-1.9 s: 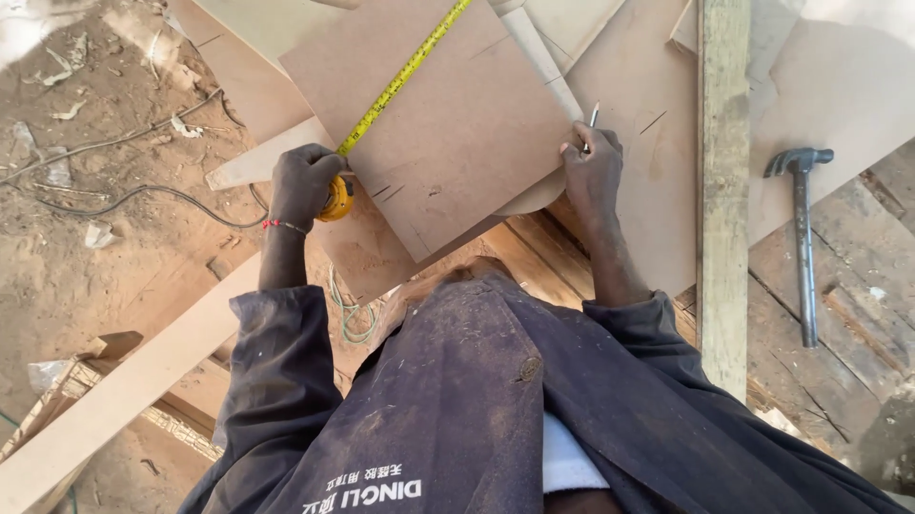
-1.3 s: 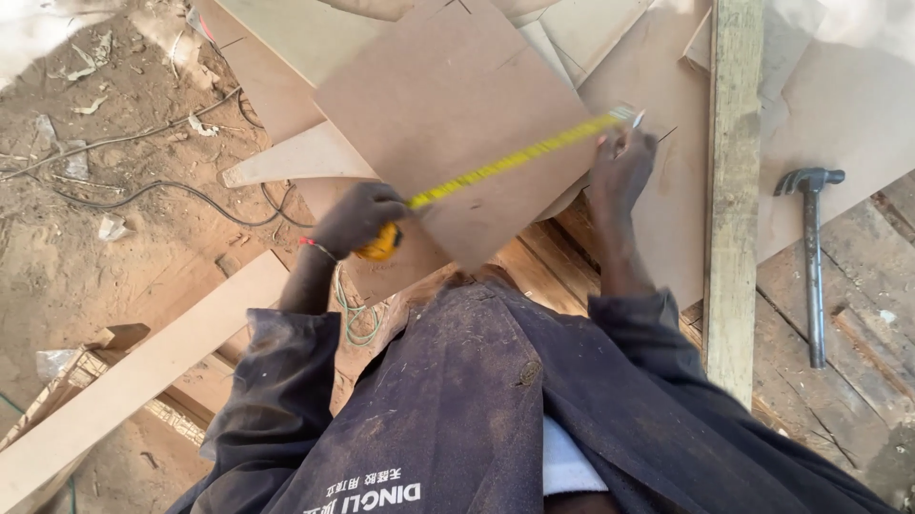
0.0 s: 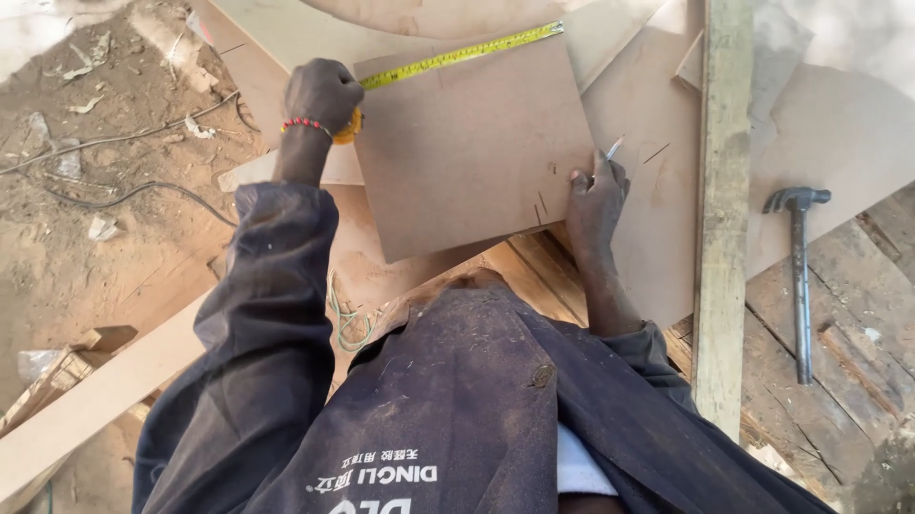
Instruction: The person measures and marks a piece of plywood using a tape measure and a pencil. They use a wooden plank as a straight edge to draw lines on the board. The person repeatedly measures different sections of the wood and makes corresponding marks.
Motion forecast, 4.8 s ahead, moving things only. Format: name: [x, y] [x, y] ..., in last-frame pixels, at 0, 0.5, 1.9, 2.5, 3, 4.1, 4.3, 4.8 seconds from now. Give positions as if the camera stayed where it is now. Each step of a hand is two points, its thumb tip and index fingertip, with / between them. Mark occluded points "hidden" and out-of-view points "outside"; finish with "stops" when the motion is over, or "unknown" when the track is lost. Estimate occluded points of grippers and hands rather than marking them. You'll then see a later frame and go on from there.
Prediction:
yellow tape measure: [347, 126] [331, 119] [342, 74] [342, 74] [345, 86] [342, 86] [340, 82] [364, 203]
pencil: [612, 151] [613, 148] [409, 68] [375, 59] [384, 59] [376, 68] [379, 69] [572, 139]
left hand: [347, 93]/[356, 94] [316, 86]/[325, 90] [316, 85]/[321, 95] [318, 88]/[323, 97] [324, 95]/[328, 103] [319, 97]/[325, 106] [318, 94]/[324, 105] [375, 165]/[369, 173]
right hand: [579, 173]/[600, 151] [580, 171]/[600, 148] [416, 58]/[409, 63] [372, 60]/[363, 63] [382, 59]/[372, 63] [377, 62]/[368, 69] [383, 65]/[375, 74] [575, 142]/[567, 138]

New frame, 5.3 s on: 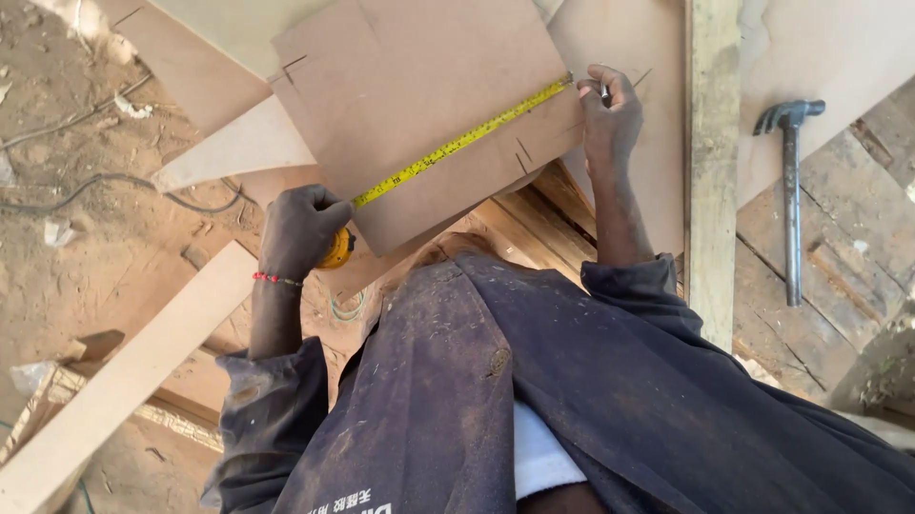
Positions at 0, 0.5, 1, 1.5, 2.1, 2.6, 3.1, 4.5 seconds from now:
yellow tape measure: [336, 248] [339, 260] [339, 252] [340, 250] [340, 254] [480, 229] [645, 187] [640, 193]
pencil: [605, 94] [498, 133] [398, 183] [397, 187] [411, 202] [503, 191] [691, 176] [484, 262]
long greenish wooden plank: [712, 157] [712, 157] [712, 157] [712, 157] [712, 157] [712, 157] [712, 157] [342, 162]
left hand: [343, 209]/[340, 224] [340, 224]/[343, 226] [342, 215]/[345, 217] [341, 215]/[346, 218] [345, 213]/[346, 217] [471, 185]/[465, 201] [418, 188]/[416, 172] [372, 176]/[374, 176]
right hand: [587, 89]/[590, 69] [502, 126]/[497, 130] [397, 185]/[386, 181] [398, 190]/[386, 187] [410, 200]/[400, 198] [456, 238]/[489, 192] [658, 176]/[666, 171] [435, 326]/[469, 263]

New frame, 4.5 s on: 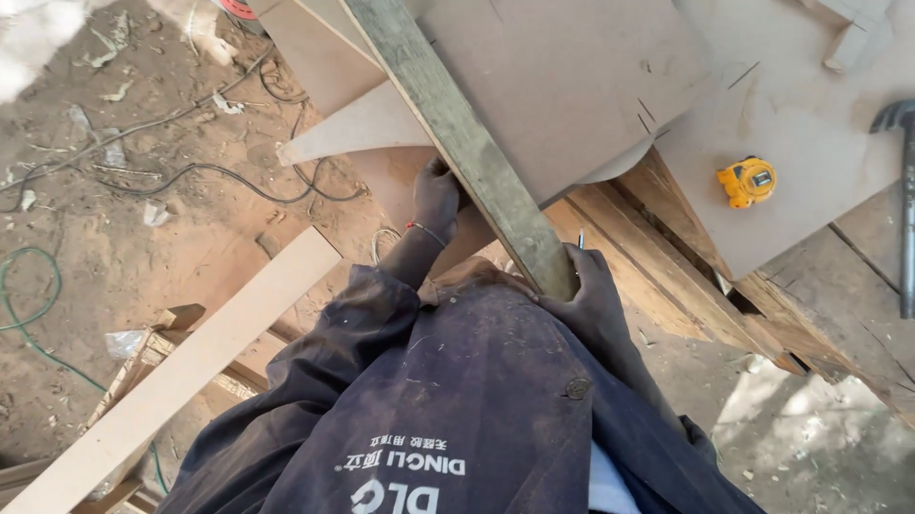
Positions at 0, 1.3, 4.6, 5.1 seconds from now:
pencil: [582, 241] [568, 271] hidden [582, 260]
long greenish wooden plank: [457, 136] [491, 153] [494, 170] [503, 127]
left hand: [466, 159]/[468, 159] [470, 122]/[443, 131] stops
right hand: [529, 301]/[564, 244] [549, 292]/[553, 273] unknown

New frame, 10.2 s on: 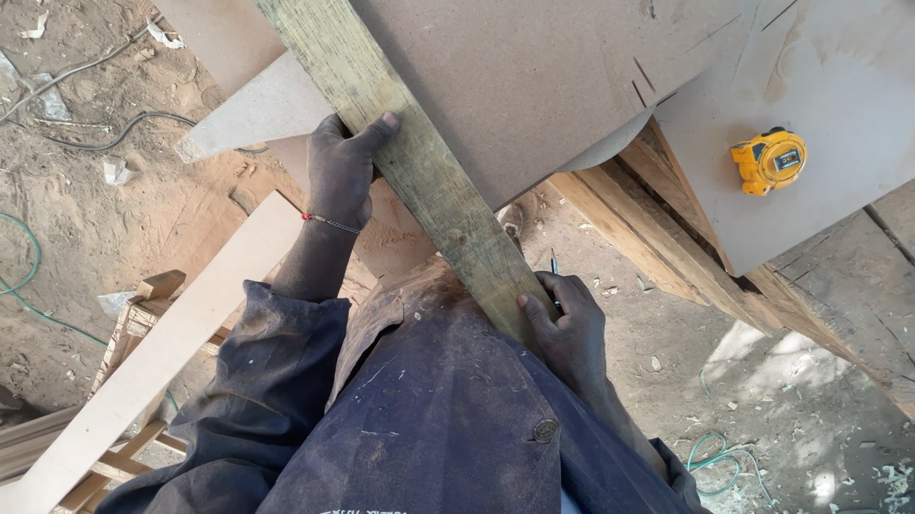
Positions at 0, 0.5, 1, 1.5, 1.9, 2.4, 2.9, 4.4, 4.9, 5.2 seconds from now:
pencil: [555, 263] [553, 263] [556, 236] [388, 4] outside [415, 35] hidden hidden hidden hidden
square plywood board with pencil marks: [532, 63] [532, 63] [532, 63] [532, 63] [532, 63] [532, 63] [532, 63] [417, 81] [424, 75] [430, 72]
long greenish wooden plank: [417, 160] [415, 159] [415, 163] [414, 166] [408, 167] [402, 166] [392, 173] [425, 476] [488, 440] [576, 482]
left hand: [406, 104]/[382, 107] [405, 104]/[381, 107] [404, 106]/[381, 109] [394, 113]/[380, 112] [393, 111]/[379, 113] [391, 112]/[380, 109] [394, 110]/[378, 112] [416, 182]/[415, 178] [407, 175]/[408, 169] [406, 177]/[408, 168]
right hand: [522, 291]/[535, 273] [521, 290]/[534, 273] [555, 256]/[537, 247] [411, 14]/[409, 23] outside/[382, 12] [438, 28]/[454, 59] [441, 108]/[472, 129] [647, 290]/[636, 306] [661, 276]/[656, 276] [694, 262]/[692, 260]

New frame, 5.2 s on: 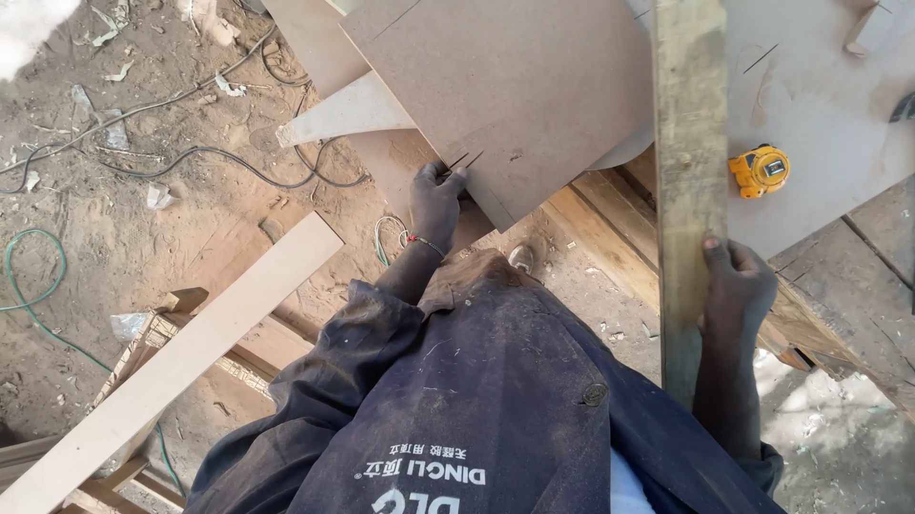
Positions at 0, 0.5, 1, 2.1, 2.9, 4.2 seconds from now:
yellow tape measure: [759, 170] [759, 170] [763, 160] [515, 228] [405, 203] [361, 66]
pencil: hidden hidden [830, 140] [531, 160] outside outside
long greenish wooden plank: [692, 143] [775, 117] [779, 143] stops
left hand: [462, 168]/[463, 163] [462, 168]/[464, 163] [459, 168]/[462, 164] [533, 190]/[504, 162] [405, 176]/[410, 176] [352, 72]/[358, 76]
right hand: [710, 237]/[707, 240] [743, 203]/[750, 200] [754, 150]/[809, 135] [535, 192]/[521, 179] outside outside

